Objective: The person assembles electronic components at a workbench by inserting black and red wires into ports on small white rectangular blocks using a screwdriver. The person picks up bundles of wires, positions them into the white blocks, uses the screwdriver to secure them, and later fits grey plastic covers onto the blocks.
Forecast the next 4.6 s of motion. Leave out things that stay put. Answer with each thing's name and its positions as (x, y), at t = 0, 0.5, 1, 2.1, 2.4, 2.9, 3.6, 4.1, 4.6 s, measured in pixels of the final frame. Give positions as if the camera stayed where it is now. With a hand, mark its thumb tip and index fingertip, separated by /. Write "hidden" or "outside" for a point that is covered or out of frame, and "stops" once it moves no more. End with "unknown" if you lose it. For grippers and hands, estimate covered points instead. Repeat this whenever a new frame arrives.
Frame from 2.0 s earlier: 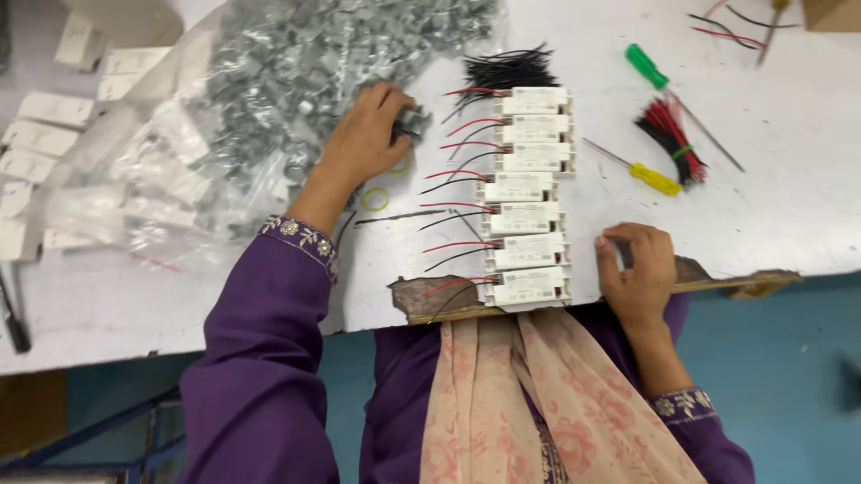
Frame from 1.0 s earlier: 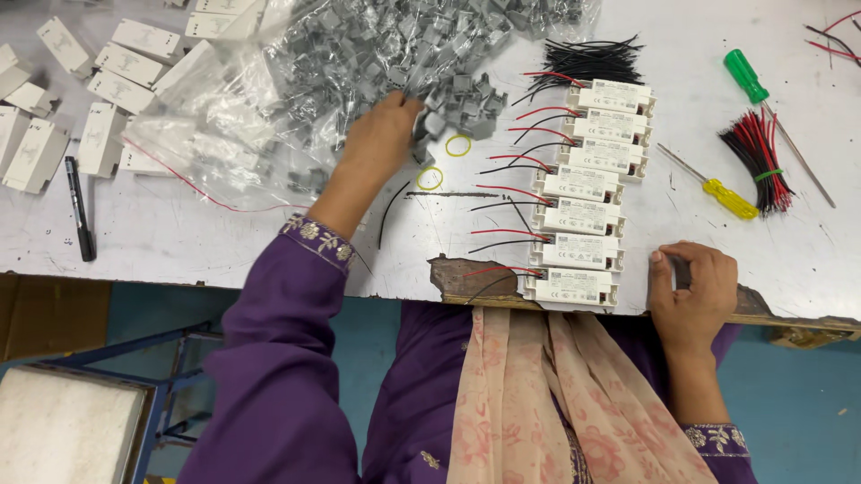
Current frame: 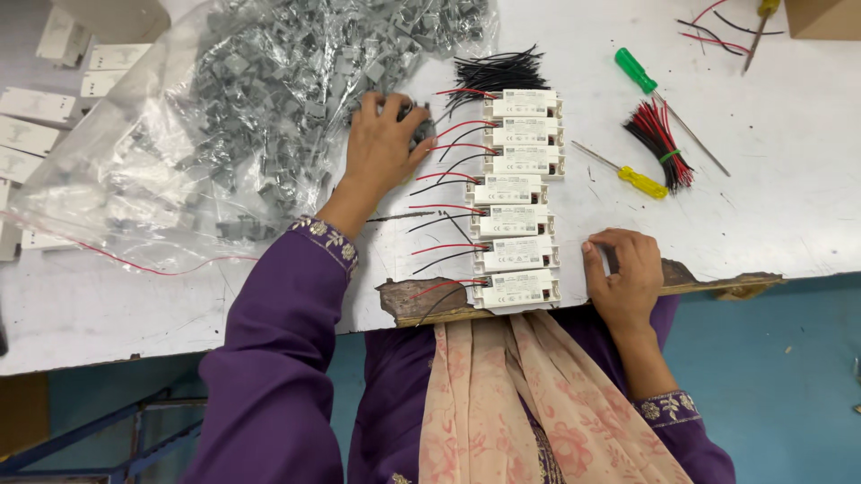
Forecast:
handful of grey plastic covers: (408, 124) (400, 142) (338, 153) (481, 206) (470, 206) (468, 206) (451, 200) (449, 201) (455, 208)
left hand: (431, 143)/(426, 118) (419, 157)/(411, 139) (310, 120)/(331, 114) (451, 185)/(484, 171) (446, 177)/(483, 160) (432, 179)/(455, 156) (408, 181)/(430, 155) (408, 182)/(429, 155) (418, 183)/(439, 158)
right hand: (588, 244)/(597, 240) (585, 238)/(592, 236) (581, 236)/(589, 232) (456, 199)/(462, 176) (467, 187)/(466, 163) (483, 238)/(498, 195) (477, 232)/(478, 207) (464, 241)/(467, 228) (473, 232)/(473, 200)

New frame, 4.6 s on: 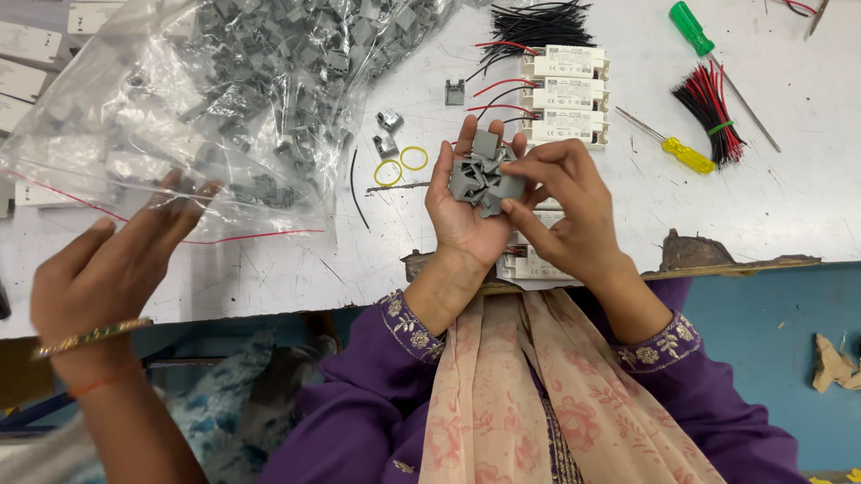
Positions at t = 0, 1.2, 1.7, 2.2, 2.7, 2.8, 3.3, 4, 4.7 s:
white block with red and black wires: (538, 265) (538, 265) (538, 265) (542, 239) (548, 241) (548, 241) (555, 242) (595, 242) hidden
handful of grey plastic covers: (482, 175) (328, 149) (324, 144) (329, 141) (328, 143) (328, 143) (323, 140) (338, 139) (340, 145)
grey plastic cover: (509, 186) (520, 220) (529, 217) (531, 232) (530, 236) (530, 237) (529, 241) (566, 230) hidden
left hand: (444, 145)/(469, 117) (284, 128)/(294, 107) (279, 124)/(290, 100) (279, 118)/(298, 107) (279, 121)/(302, 110) (278, 120)/(301, 108) (276, 119)/(291, 95) (293, 116)/(304, 91) (294, 122)/(308, 97)
right hand: (506, 203)/(511, 167) (519, 231)/(526, 203) (533, 231)/(520, 202) (538, 248)/(522, 218) (537, 244)/(518, 224) (537, 245)/(519, 226) (539, 248)/(519, 234) (697, 203)/(678, 222) (544, 215)/(575, 239)

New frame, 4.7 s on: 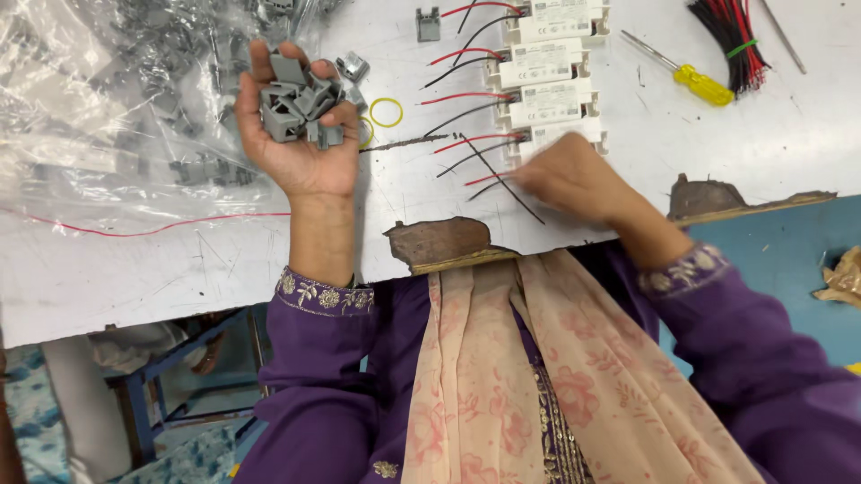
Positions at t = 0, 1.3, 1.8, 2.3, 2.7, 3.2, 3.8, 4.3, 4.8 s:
white block with red and black wires: hidden (573, 213) (595, 219) (589, 216) (601, 192) (617, 213) (816, 131) (849, 127) outside
handful of grey plastic covers: (300, 104) (287, 137) (296, 134) (306, 131) (333, 115) (383, 124) (334, 147) (349, 115) (351, 103)
grey plastic cover: hidden hidden hidden hidden hidden (603, 207) (828, 112) hidden hidden
left hand: (245, 80)/(256, 48) (249, 133)/(263, 122) unknown
right hand: (530, 171)/(566, 195) (539, 224)/(559, 193) (539, 224)/(561, 200) (526, 226)/(541, 201) (546, 204)/(563, 172) (603, 208)/(613, 199) (810, 116)/(831, 103) (814, 129)/(846, 106) (579, 122)/(607, 29)

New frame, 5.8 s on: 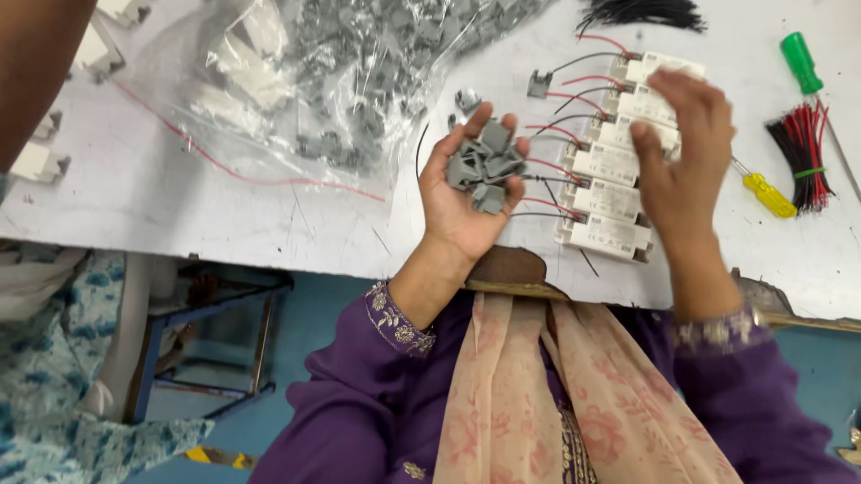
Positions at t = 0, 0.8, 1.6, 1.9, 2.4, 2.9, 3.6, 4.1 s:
white block with red and black wires: (608, 237) (597, 242) (597, 242) (597, 242) (597, 242) (595, 232) (585, 230) (594, 237)
handful of grey plastic covers: (484, 164) (496, 224) (473, 130) (476, 114) stops
grey plastic cover: hidden (666, 206) (678, 225) (646, 248) (598, 261) (582, 222) (569, 224) (570, 231)
left hand: (456, 129)/(485, 107) (475, 189)/(501, 174) (494, 120)/(492, 100) (641, 271)/(657, 227) (585, 254)/(583, 228) (543, 228)/(544, 222) stops
right hand: (631, 122)/(651, 90) (677, 208)/(672, 212) (694, 234)/(684, 236) (664, 257)/(648, 257) (607, 274)/(612, 247) (581, 232)/(581, 205) (571, 234)/(566, 208) (569, 236)/(571, 216)

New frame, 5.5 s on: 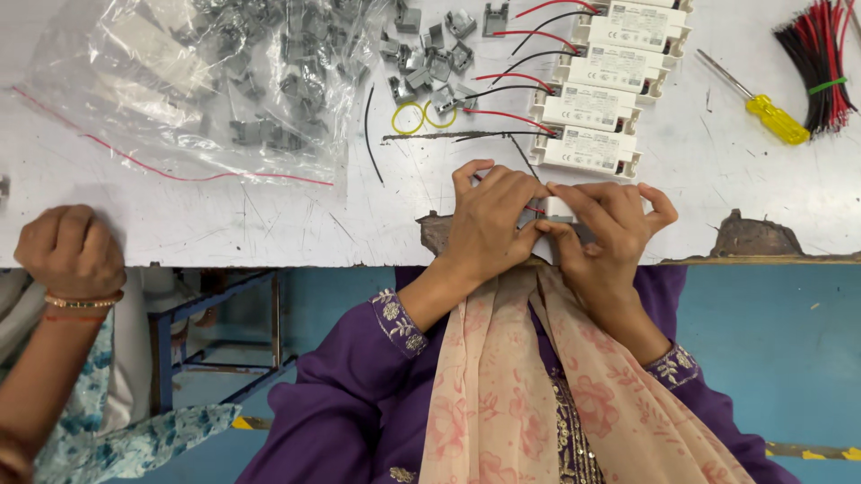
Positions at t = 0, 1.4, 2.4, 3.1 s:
grey plastic cover: hidden (426, 71) (535, 173) (578, 115)
left hand: (543, 219)/(543, 195) (435, 84)/(429, 65) (528, 185)/(530, 179) (540, 137)/(535, 119)
right hand: (541, 217)/(553, 190) (677, 146)/(701, 127) (533, 199)/(543, 161) (583, 133)/(588, 96)

